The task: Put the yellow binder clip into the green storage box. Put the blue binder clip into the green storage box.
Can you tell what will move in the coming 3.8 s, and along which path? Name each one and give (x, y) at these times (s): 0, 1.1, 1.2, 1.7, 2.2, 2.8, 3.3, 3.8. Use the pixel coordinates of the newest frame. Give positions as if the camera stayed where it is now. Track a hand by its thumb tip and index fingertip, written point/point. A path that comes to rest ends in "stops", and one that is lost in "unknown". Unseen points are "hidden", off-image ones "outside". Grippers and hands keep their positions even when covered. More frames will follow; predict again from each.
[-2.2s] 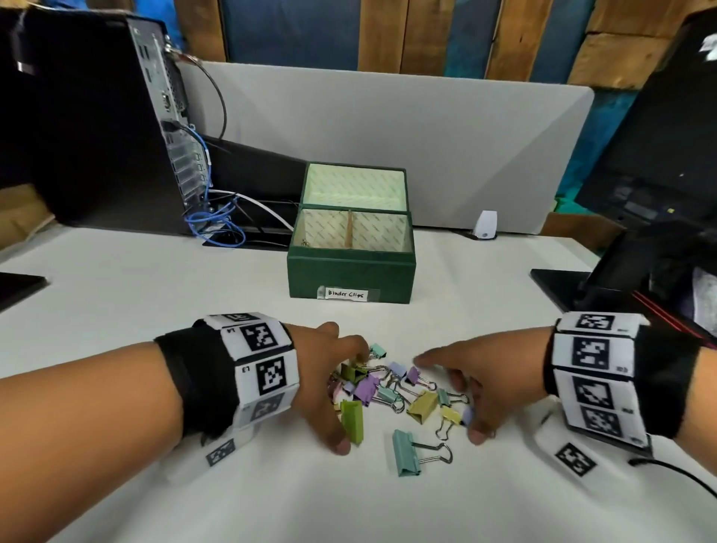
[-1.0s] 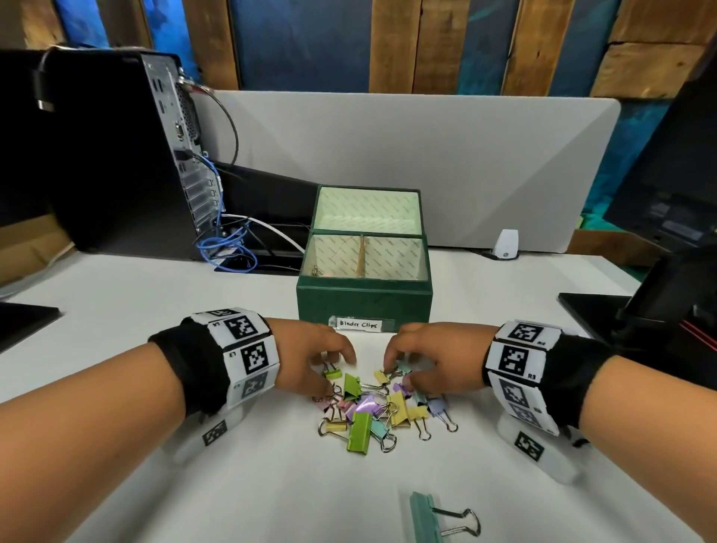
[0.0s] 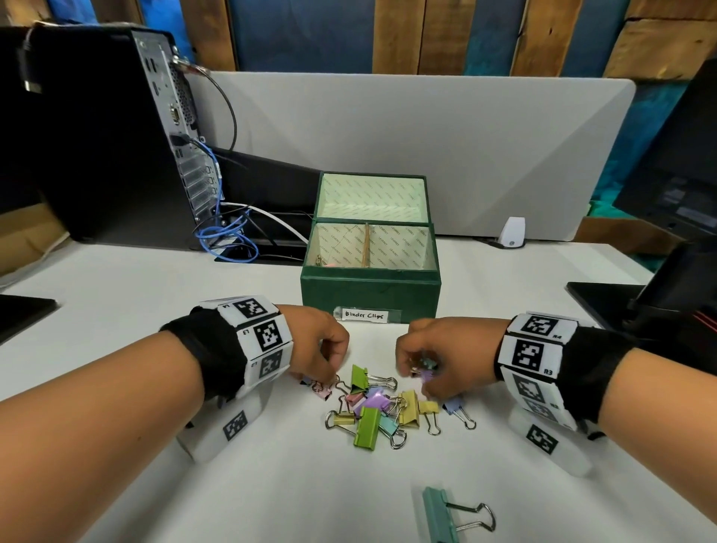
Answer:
small blue binder clip: (453, 405) (453, 405) (453, 405) (453, 405) (444, 380) (437, 375) (455, 364) (413, 193)
small purple binder clip: (426, 375) (431, 380) (431, 380) (431, 380) (432, 372) (438, 366) hidden hidden
small mint binder clip: (429, 364) (468, 380) (468, 380) (473, 381) hidden hidden hidden hidden
small pink binder clip: (323, 391) (323, 391) (323, 391) (323, 391) (323, 391) (327, 385) (319, 375) (318, 372)
small lime green binder clip: hidden (336, 335) (334, 316) (401, 231) hidden hidden hidden hidden
small pale yellow binder clip: (413, 373) (390, 222) (387, 253) hidden hidden hidden hidden hidden
left hand: (334, 379)/(334, 374) (329, 342)/(351, 331) (331, 326)/(349, 311) (413, 241)/(412, 229) (343, 323)/(363, 289) (328, 394)/(342, 376) (318, 380)/(326, 370) (317, 380)/(324, 370)
right hand: (419, 392)/(395, 373) (394, 222)/(389, 223) (395, 245)/(392, 246) (442, 367)/(424, 345) (445, 391)/(407, 375) (440, 378)/(415, 374) (459, 379)/(448, 381) (398, 199)/(386, 201)

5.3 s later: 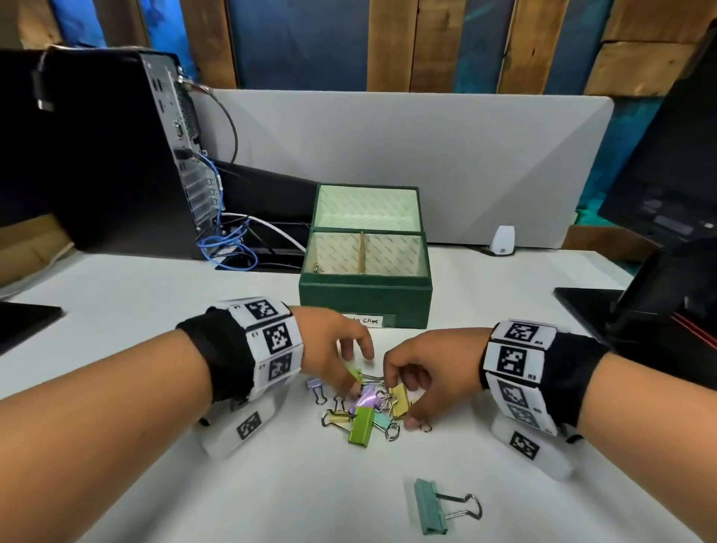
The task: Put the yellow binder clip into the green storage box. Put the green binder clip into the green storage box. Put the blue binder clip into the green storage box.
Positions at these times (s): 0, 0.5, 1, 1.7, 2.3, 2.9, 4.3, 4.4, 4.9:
large teal binder clip: (431, 506) (431, 506) (431, 506) (431, 506) (431, 506) (431, 506) (428, 500) (426, 489) (351, 195)
large lime green binder clip: (361, 425) (361, 425) (361, 425) (361, 425) (361, 425) (359, 402) (335, 270) (335, 270) hidden
medium lime green binder clip: (354, 374) (349, 365) (316, 299) (317, 235) (327, 273) (327, 273) hidden hidden hidden
large yellow binder clip: (399, 400) (418, 353) (381, 265) hidden hidden hidden hidden hidden hidden
large purple binder clip: (370, 397) (370, 397) (370, 397) (370, 397) (384, 395) (406, 393) hidden hidden hidden
small yellow binder clip: (421, 406) (421, 406) (421, 406) (421, 406) (436, 408) (451, 409) hidden hidden (453, 407)
small teal binder clip: (382, 421) (382, 421) (382, 421) (382, 421) (409, 412) (428, 405) (373, 409) stops
left hand: (365, 396)/(375, 361) (355, 382)/(369, 362) (328, 313)/(333, 294) (330, 245)/(325, 231) (355, 417)/(373, 399) (358, 425)/(370, 394) (344, 261)/(332, 230) (333, 263)/(325, 234) (316, 265)/(317, 239)
right hand: (396, 424)/(386, 390) (416, 374)/(404, 343) (369, 282)/(374, 255) (387, 323)/(364, 323) (379, 407)/(358, 390) (394, 394)/(383, 374) (438, 535)/(397, 501) (433, 517)/(402, 493) (338, 211)/(346, 189)

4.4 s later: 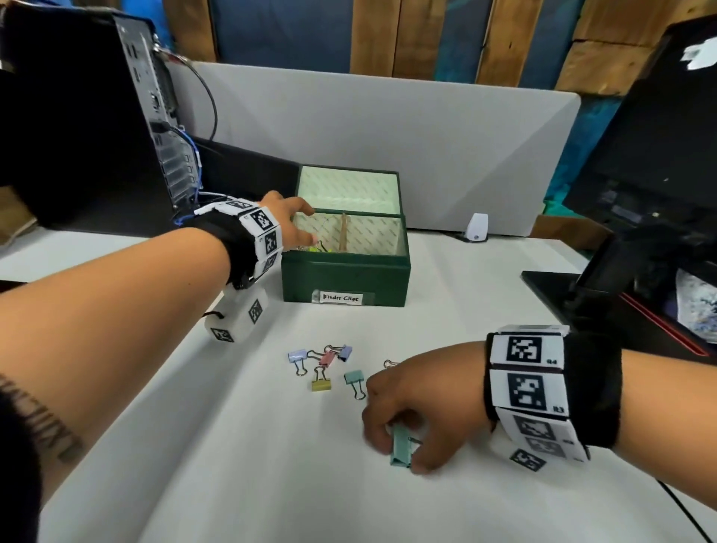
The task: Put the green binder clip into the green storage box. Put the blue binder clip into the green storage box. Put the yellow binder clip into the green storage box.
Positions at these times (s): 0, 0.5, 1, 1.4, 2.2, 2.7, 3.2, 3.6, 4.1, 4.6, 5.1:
large teal binder clip: (402, 447) (335, 172) hidden hidden hidden hidden hidden hidden hidden hidden hidden
small dark yellow binder clip: (322, 385) (322, 385) (322, 385) (326, 383) (287, 374) (287, 374) (287, 374) (287, 374) (287, 374) (302, 306) (317, 238)
small teal binder clip: (354, 377) (354, 377) (354, 377) (354, 377) (354, 377) (354, 377) (354, 377) (355, 377) (367, 355) (371, 270) hidden
small pink binder clip: (327, 358) (327, 358) (327, 358) (327, 358) hidden hidden hidden (340, 258) hidden hidden hidden
small blue binder clip: (344, 353) (344, 353) (344, 353) (344, 353) (327, 359) hidden hidden hidden hidden hidden hidden
small blue binder clip: (386, 353) (386, 353) (386, 353) (386, 353) (411, 333) (383, 251) hidden hidden hidden hidden hidden
left hand: (316, 241)/(308, 214) (299, 243)/(300, 219) (320, 344)/(320, 296) (331, 395)/(348, 331) (328, 367)/(336, 356) (321, 368)/(320, 356) (327, 346)/(328, 340) (349, 250)/(353, 243) (384, 228)/(384, 223) (296, 388)/(304, 370) (330, 268)/(339, 262)
right hand: (408, 466)/(380, 448) (323, 187)/(332, 166) (362, 275)/(350, 267) (432, 401)/(383, 366) (405, 364)/(386, 360) (382, 284)/(374, 281) (356, 260)/(351, 258) (363, 387)/(331, 382) (367, 357)/(350, 354) (349, 271)/(341, 270) (381, 225)/(370, 205)

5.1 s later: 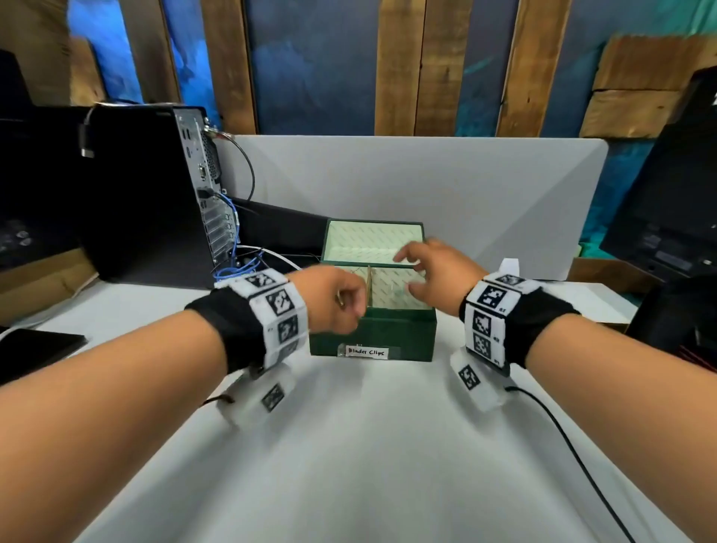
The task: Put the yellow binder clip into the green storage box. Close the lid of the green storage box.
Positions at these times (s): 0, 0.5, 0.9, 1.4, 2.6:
green storage box: (373, 312) (373, 312) (371, 316) (372, 358) (376, 323)
left hand: (354, 326)/(363, 321) (351, 289)/(344, 239) (328, 310)/(316, 278) (319, 354)/(316, 304) (337, 288)/(345, 266)
right hand: (404, 281)/(394, 261) (456, 308)/(457, 296) (444, 296)/(449, 292) (419, 264)/(408, 293) (417, 352)/(402, 280)

